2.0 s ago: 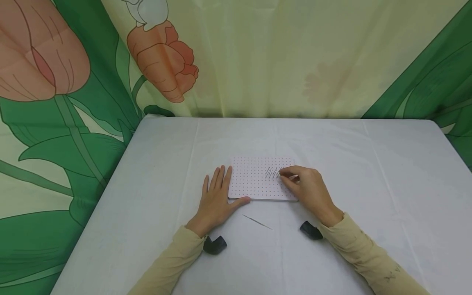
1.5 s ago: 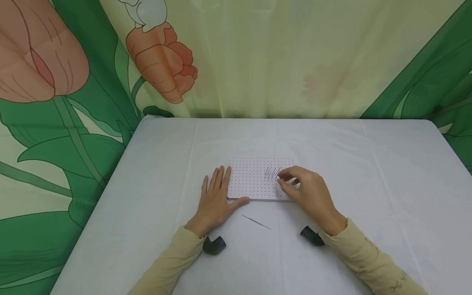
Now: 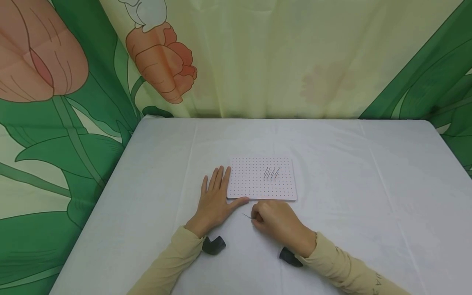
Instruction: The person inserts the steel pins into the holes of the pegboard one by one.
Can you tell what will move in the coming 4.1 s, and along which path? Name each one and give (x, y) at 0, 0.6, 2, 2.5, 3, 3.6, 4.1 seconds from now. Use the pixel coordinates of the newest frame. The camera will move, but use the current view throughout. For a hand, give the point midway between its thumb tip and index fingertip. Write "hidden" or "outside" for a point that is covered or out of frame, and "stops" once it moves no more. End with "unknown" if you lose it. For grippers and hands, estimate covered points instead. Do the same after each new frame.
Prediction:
thin steel pin: hidden hidden (260, 194) (273, 184) (283, 174) stops
right hand: (258, 221) (261, 221) (266, 197) (279, 187) (288, 175) (288, 172) (287, 172)

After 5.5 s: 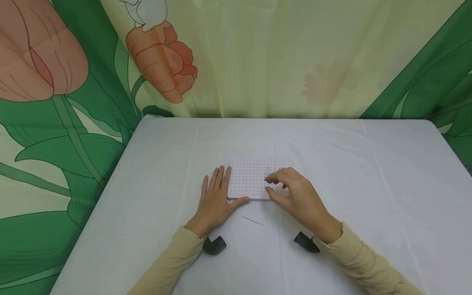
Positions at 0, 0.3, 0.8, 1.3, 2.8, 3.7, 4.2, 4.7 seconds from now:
thin steel pin: (252, 220) (252, 220) (252, 220) (247, 216) (270, 187) (283, 175) stops
right hand: (271, 187) (259, 198) (251, 216) (253, 217) (276, 189) (288, 176) stops

